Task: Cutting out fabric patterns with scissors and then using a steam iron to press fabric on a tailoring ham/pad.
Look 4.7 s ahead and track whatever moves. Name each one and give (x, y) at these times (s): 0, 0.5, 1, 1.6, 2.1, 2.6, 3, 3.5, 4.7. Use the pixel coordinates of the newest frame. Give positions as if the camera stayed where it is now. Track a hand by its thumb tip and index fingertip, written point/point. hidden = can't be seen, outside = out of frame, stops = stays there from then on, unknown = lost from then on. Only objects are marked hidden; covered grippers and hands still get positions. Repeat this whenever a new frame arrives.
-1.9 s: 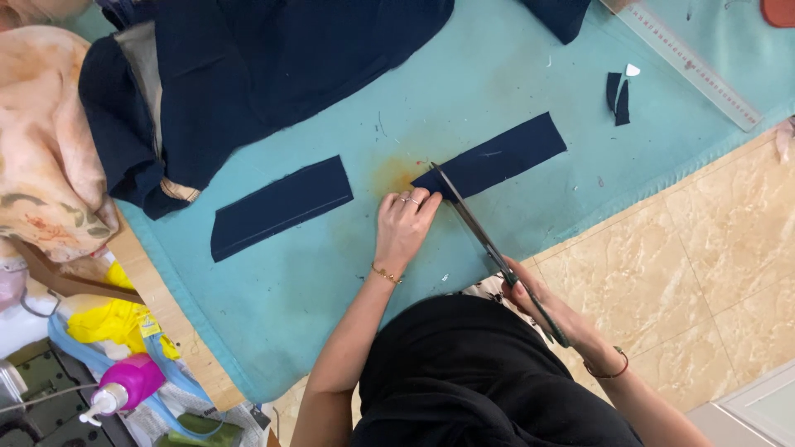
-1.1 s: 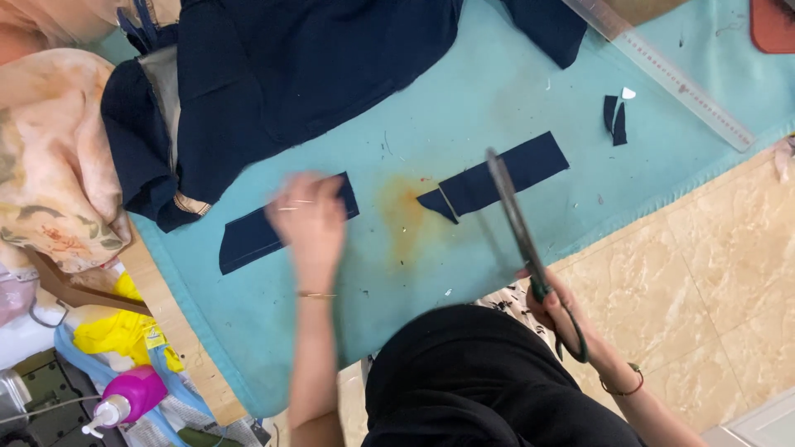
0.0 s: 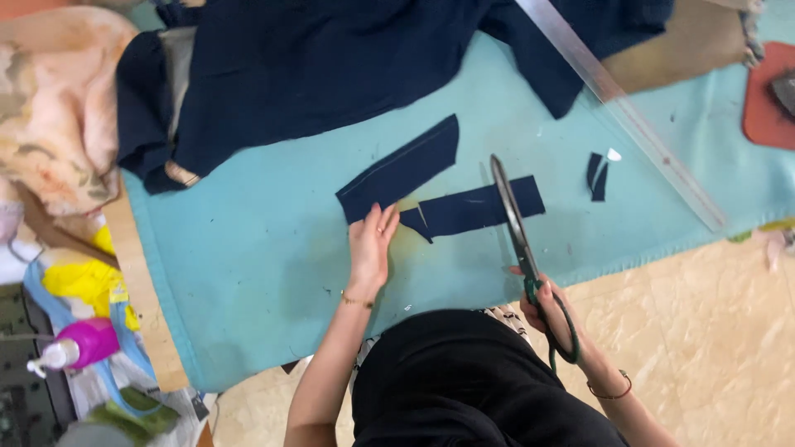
large tailor's scissors: (528, 267) (528, 261) (493, 242) (483, 227) (483, 219) (511, 201) (548, 166) (529, 170) (529, 170)
curved navy fabric scraps: (598, 176) (598, 176) (598, 176) (598, 176) (598, 176) (598, 176) (598, 176) (584, 184) (348, 317)
triangular navy fabric offcut: (416, 222) (416, 222) (416, 222) (416, 222) (416, 222) (416, 222) (419, 228) (466, 211) (369, 287)
left hand: (375, 207)/(384, 218) (336, 202)/(324, 187) (337, 193)/(313, 173) (339, 195)/(317, 174) (341, 197)/(317, 176) (343, 190)/(325, 173) (425, 229)/(415, 224) (455, 202)/(463, 202) (348, 271)/(362, 262)
right hand: (545, 283)/(513, 267) (549, 276)/(525, 256) (497, 255)/(488, 240) (485, 234)/(473, 236) (491, 227)/(475, 230) (505, 227)/(513, 219) (552, 204)/(575, 166) (583, 184)/(583, 175) (375, 286)/(359, 265)

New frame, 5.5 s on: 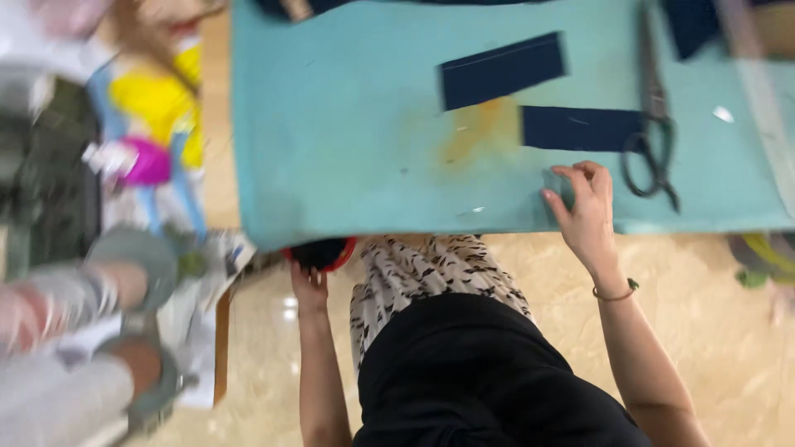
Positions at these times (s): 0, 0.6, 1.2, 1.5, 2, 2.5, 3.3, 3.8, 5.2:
large tailor's scissors: (655, 109) (673, 87) (677, 78) (691, 73) stops
navy fabric strip with chalk line: (502, 71) (502, 71) (502, 71) (525, 65) (559, 119) (546, 124) (494, 280) (475, 290) (496, 139)
plain navy fabric strip: (581, 129) (581, 129) (570, 109) (533, 95) (566, 135) (561, 148) (496, 289) (477, 300) (481, 142)
long clear ruler: (760, 87) (760, 87) (760, 87) (760, 87) (760, 87) (760, 87) (760, 87) (760, 87) (784, 59)
left hand: (293, 261)/(298, 253) (556, 181)/(553, 160) (538, 122)/(527, 115) (501, 87)/(485, 60) (549, 123)/(548, 109) (537, 134)/(535, 113) (481, 275)/(497, 268) (472, 283)/(487, 280) (444, 105)/(455, 88)
right hand: (546, 194)/(557, 170) (649, 152)/(694, 125) (639, 133)/(669, 98) (617, 108)/(637, 71) (613, 108)/(622, 82) (568, 156)/(560, 138) (505, 267)/(501, 256) (507, 304)/(508, 274) (754, 170)/outside

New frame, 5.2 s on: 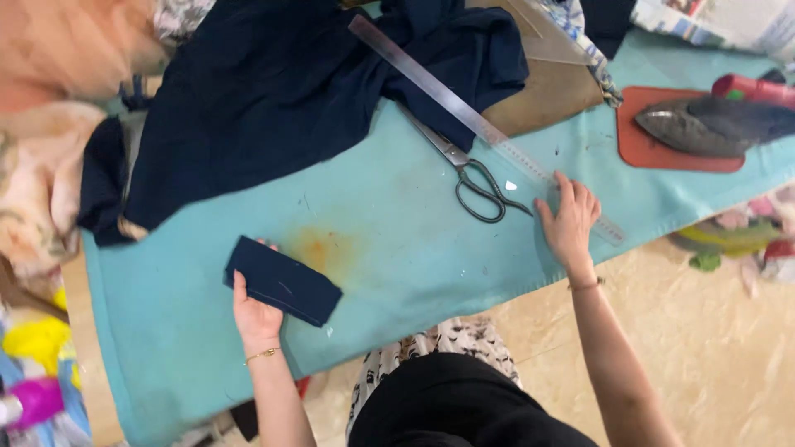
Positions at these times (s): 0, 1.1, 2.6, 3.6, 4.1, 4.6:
navy fabric strip with chalk line: (284, 282) (282, 272) (310, 237) stops
long clear ruler: (487, 130) (613, 95) stops
white tailor's chalk: (511, 185) (516, 176) hidden (122, 382) stops
large navy garment: (267, 106) (267, 106) (267, 106) (318, 150) (330, 163) (352, 154)
left hand: (235, 270)/(251, 245) (238, 264)/(248, 240) (142, 391)/(143, 394) (273, 238)/(276, 230) (148, 201)/(165, 173) (191, 171)/(193, 162)
right hand: (538, 205)/(558, 174) (509, 185)/(517, 171) (289, 286)/(277, 270) (307, 204)/(298, 197) (399, 186)/(386, 172) (468, 103)/(461, 100)

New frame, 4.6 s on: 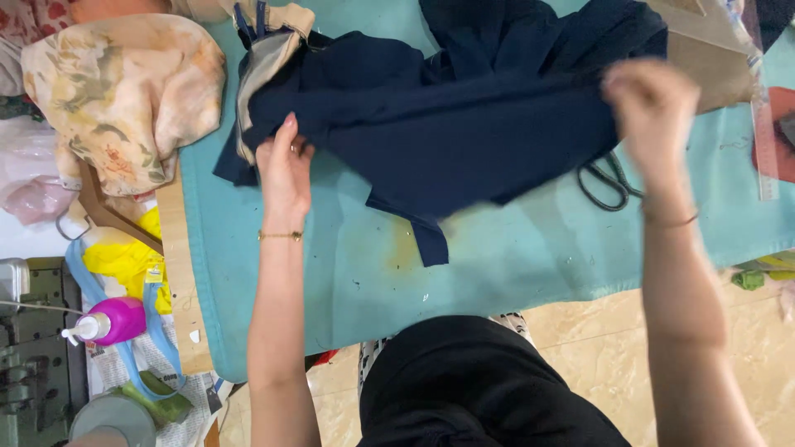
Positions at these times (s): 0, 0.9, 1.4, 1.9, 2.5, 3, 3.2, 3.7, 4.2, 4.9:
long clear ruler: (763, 118) (763, 118) (763, 118) (763, 118) (763, 118) (763, 118) (763, 118) (763, 118) outside outside
large navy garment: (441, 124) (463, 114) (408, 114) (452, 103) (438, 77) (433, 51) (407, 55) (339, 86) (336, 91) (335, 100)
clear plastic set square: (708, 25) (708, 25) (708, 25) (708, 25) outside outside outside stops
brown tailoring pad: (708, 68) (708, 68) (708, 68) (708, 68) (708, 68) (708, 68) (664, 33) (643, 4) outside outside
left hand: (291, 122)/(291, 112) (370, 131)/(375, 134) (322, 143)/(323, 147) (467, 169)/(411, 147) (341, 57)/(330, 30) (541, 98)/(528, 34) (522, 102)/(525, 48) (306, 136)/(284, 130) (279, 163)/(282, 136) (283, 167)/(284, 142)

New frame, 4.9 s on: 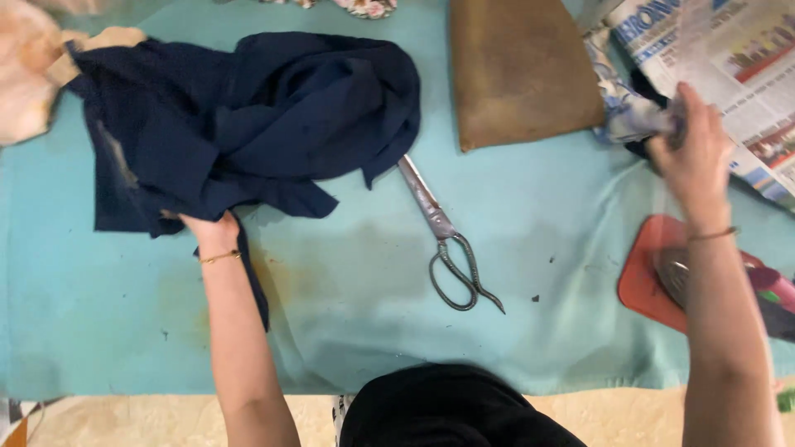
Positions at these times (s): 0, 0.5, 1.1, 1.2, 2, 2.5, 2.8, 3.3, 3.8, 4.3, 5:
large tailor's scissors: (442, 228) (442, 228) (442, 228) (442, 228) (442, 228) (442, 228) (442, 228) (442, 228) (442, 228) (455, 176) (407, 63)
navy fabric strip with chalk line: (255, 286) (255, 286) (255, 286) (255, 286) (255, 286) (217, 246) (125, 264) (110, 326) stops
long clear ruler: (691, 56) (560, 23) stops
large navy garment: (248, 124) (255, 131) (265, 124) (263, 122) (375, 182) (430, 189) (408, 187) (348, 197) (276, 226) (294, 216) (290, 248)
blue and white floral cloth: (627, 109) (619, 95) stops
small navy fabric piece: (648, 106) (660, 133) stops
left hand: (169, 188)/(179, 161) (175, 220)/(141, 212) (310, 167)/(313, 140) (311, 159)/(305, 134) (573, 298)/(565, 258) (242, 266)/(204, 261) (135, 300)/(109, 290) (381, 257)/(374, 245) (168, 320)/(138, 321) (339, 232)/(299, 213) (109, 409)/(90, 399)
right hand: (665, 136)/(688, 98) (558, 114)/(555, 80) (454, 202)/(460, 155) (439, 230)/(440, 182) (447, 183)/(456, 171) (409, 216)/(413, 200) (446, 248)/(449, 234) (449, 246)/(450, 222) (519, 195)/(533, 167) (456, 176)/(468, 159) (402, 160)/(409, 153)

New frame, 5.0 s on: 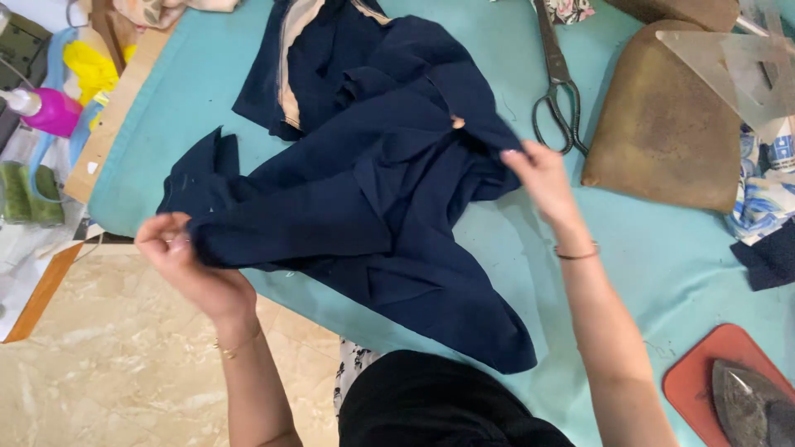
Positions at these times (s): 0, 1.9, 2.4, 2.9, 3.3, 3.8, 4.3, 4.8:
large navy garment: (373, 186) (427, 152) (559, 124) (583, 127) (579, 113) (579, 103) (489, 31) (467, 51)
brown tailoring pad: (665, 124) (665, 124) (665, 124) (665, 124) (665, 124) (665, 124) (665, 124) (651, 149)
left hand: (186, 235)/(173, 219) (333, 49)/(345, 36) (411, 133)/(420, 81) (365, 114)/(367, 86) (345, 66)/(342, 57) (342, 106)/(345, 85) (345, 33)/outside (363, 103)/(352, 72)
right hand: (504, 159)/(511, 157) (486, 156)/(490, 89) (654, 236)/(662, 199) (623, 172)/(633, 159) (553, 154)/(561, 116) (643, 159)/(645, 139) (772, 80)/outside (671, 175)/(648, 174)

